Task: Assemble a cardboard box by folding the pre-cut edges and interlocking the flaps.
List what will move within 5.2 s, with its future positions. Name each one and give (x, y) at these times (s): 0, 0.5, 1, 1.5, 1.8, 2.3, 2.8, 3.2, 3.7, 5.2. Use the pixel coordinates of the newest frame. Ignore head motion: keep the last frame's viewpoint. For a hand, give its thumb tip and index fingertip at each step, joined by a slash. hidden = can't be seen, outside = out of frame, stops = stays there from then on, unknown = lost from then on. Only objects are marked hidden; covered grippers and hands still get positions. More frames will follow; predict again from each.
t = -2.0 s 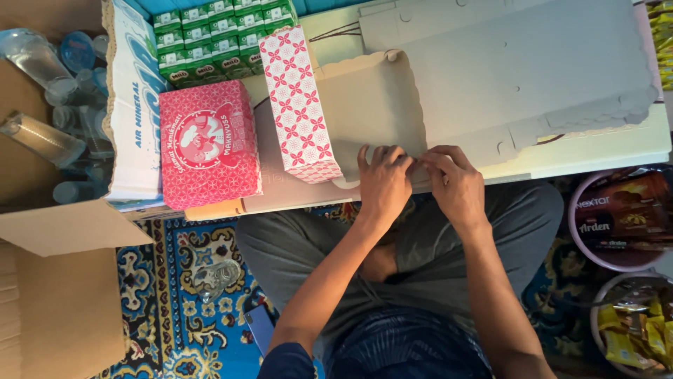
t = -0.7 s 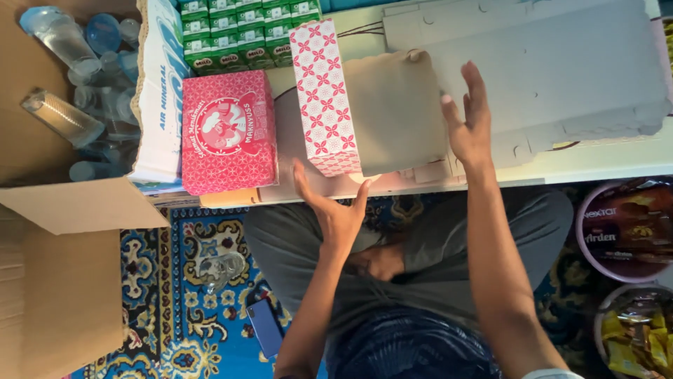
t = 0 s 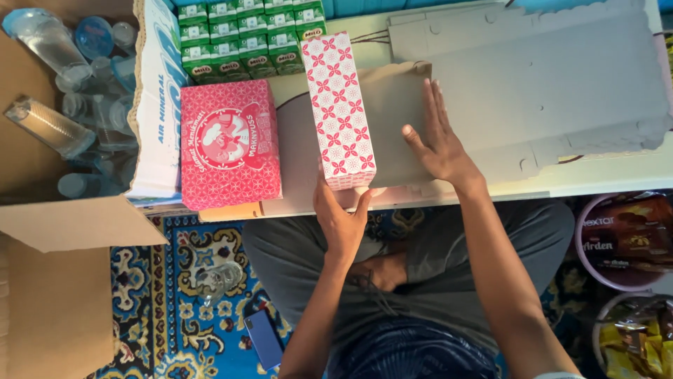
pink patterned cardboard snack box: (370, 118) (375, 114) (374, 112) (374, 118) (377, 119) (373, 116) (370, 114) (375, 107) (429, 122) (418, 96)
left hand: (374, 188)/(320, 168) (371, 185)/(321, 169) (381, 192)/(320, 172) (373, 184)/(318, 170) (375, 186)/(320, 170) (377, 190)/(314, 171) (356, 189)/(313, 166) (333, 209)/(314, 174) (397, 243)/(408, 214) (346, 109)/(325, 94)
right hand: (398, 123)/(423, 80) (444, 105)/(448, 79) (413, 191)/(447, 118) (409, 174)/(448, 126) (409, 177)/(449, 126) (440, 151)/(458, 134) (455, 141)/(454, 125) (493, 93)/(488, 74) (541, 31)/(526, 13) (470, 84)/(486, 55)

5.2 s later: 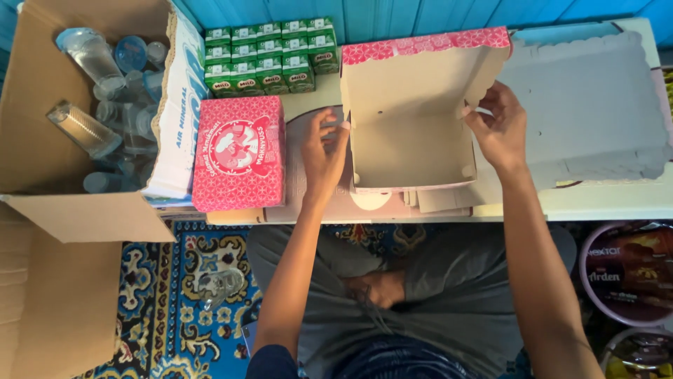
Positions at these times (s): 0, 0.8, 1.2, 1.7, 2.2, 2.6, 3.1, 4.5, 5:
pink patterned cardboard snack box: (414, 116) (415, 117) (416, 118) (416, 132) (417, 141) (415, 146) (408, 146) (401, 158) (404, 161)
left hand: (347, 125)/(329, 111) (345, 115)/(343, 112) (342, 117)/(342, 117) (342, 121)/(345, 118) (345, 125)/(348, 110) (345, 134)/(348, 109) (332, 182)/(325, 158) (348, 206)/(345, 184) (352, 206)/(351, 186)
right hand: (464, 107)/(480, 82) (474, 106)/(472, 100) (479, 100)/(472, 100) (477, 105)/(470, 106) (464, 119)/(464, 102) (460, 121)/(462, 99) (505, 143)/(495, 130) (458, 193)/(466, 167) (463, 194)/(468, 172)

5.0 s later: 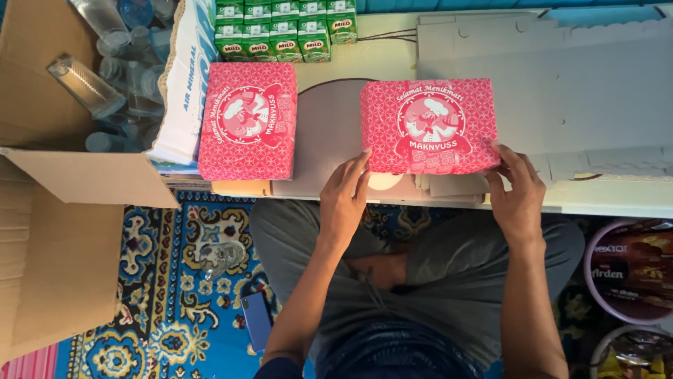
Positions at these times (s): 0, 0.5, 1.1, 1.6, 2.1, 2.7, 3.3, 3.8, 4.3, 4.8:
pink patterned cardboard snack box: (429, 126) (430, 124) (431, 118) (433, 120) (433, 121) (428, 132) (422, 165) (410, 164) (401, 138) (354, 91)
left hand: (371, 171)/(372, 150) (371, 172)/(373, 150) (414, 167)/(390, 122) (429, 170)/(405, 106) (425, 171)/(397, 107) (389, 158)/(359, 121) (366, 201)/(341, 167) (361, 227)/(318, 177) (374, 228)/(304, 194) (302, 214)/(273, 205)
right hand: (486, 167)/(495, 142) (477, 173)/(493, 145) (460, 157)/(501, 113) (433, 175)/(469, 105) (432, 177)/(468, 110) (434, 182)/(466, 120) (435, 220)/(457, 156) (449, 217)/(503, 132) (424, 186)/(448, 133) (375, 115)/(386, 79)

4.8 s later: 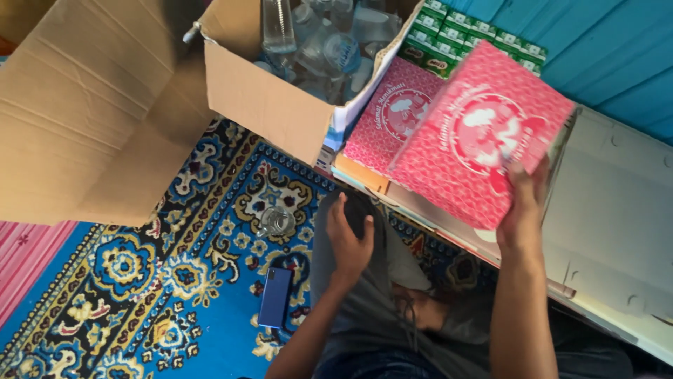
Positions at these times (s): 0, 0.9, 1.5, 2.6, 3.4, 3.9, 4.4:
pink patterned cardboard snack box: (484, 135) (405, 87) (405, 92) (414, 92) (443, 126) stops
right hand: (512, 168)/(525, 140) (477, 158)/(490, 115) (372, 178)/(460, 131) (369, 164)/(460, 122) (490, 276)/(483, 291) (568, 338)/(555, 333) (567, 338)/(566, 338)

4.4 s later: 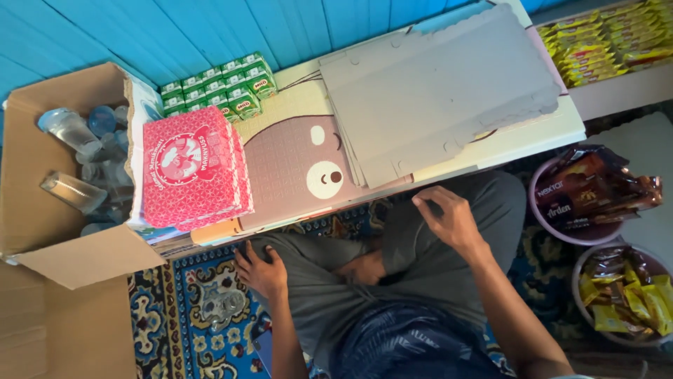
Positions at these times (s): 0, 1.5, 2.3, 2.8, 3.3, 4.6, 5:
flat pre-cut cardboard box blank: (440, 93) (441, 104) (433, 95) (420, 135) (406, 146) (352, 96) (325, 68)
left hand: (267, 249)/(247, 243) (269, 247)/(243, 245) (365, 200)/(365, 187) (340, 148)/(370, 141) (356, 126)/(384, 121) (307, 115)/(325, 116) (328, 132)/(341, 139)
right hand: (415, 200)/(417, 200) (371, 171)/(363, 163) (375, 136)/(375, 133) (383, 194)/(389, 195) (383, 253)/(379, 249) (368, 262)/(332, 252) (406, 185)/(376, 184)

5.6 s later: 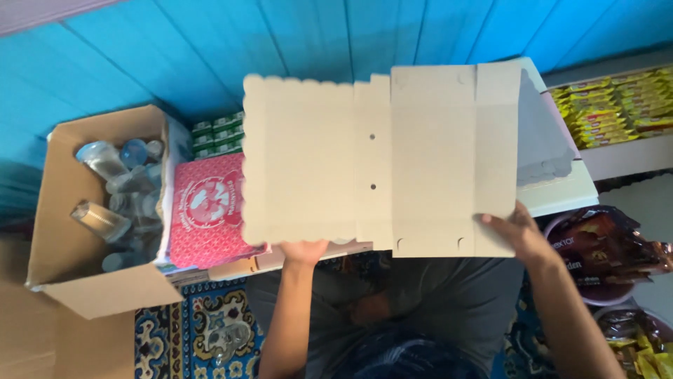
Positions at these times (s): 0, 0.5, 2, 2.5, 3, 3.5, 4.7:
flat pre-cut cardboard box blank: (381, 163) (399, 197) (384, 175) (372, 176) stops
left hand: (294, 215)/(314, 190) (307, 251)/(308, 237) (357, 272)/(332, 237) (443, 225)/(439, 196) (444, 216)/(453, 183) (445, 215)/(455, 184) (447, 217)/(449, 178)
right hand: (472, 213)/(477, 197) (482, 208)/(475, 191) (478, 184)/(489, 160) (483, 222)/(473, 195) (474, 227)/(459, 205) (472, 217)/(457, 202) (469, 207)/(458, 201)

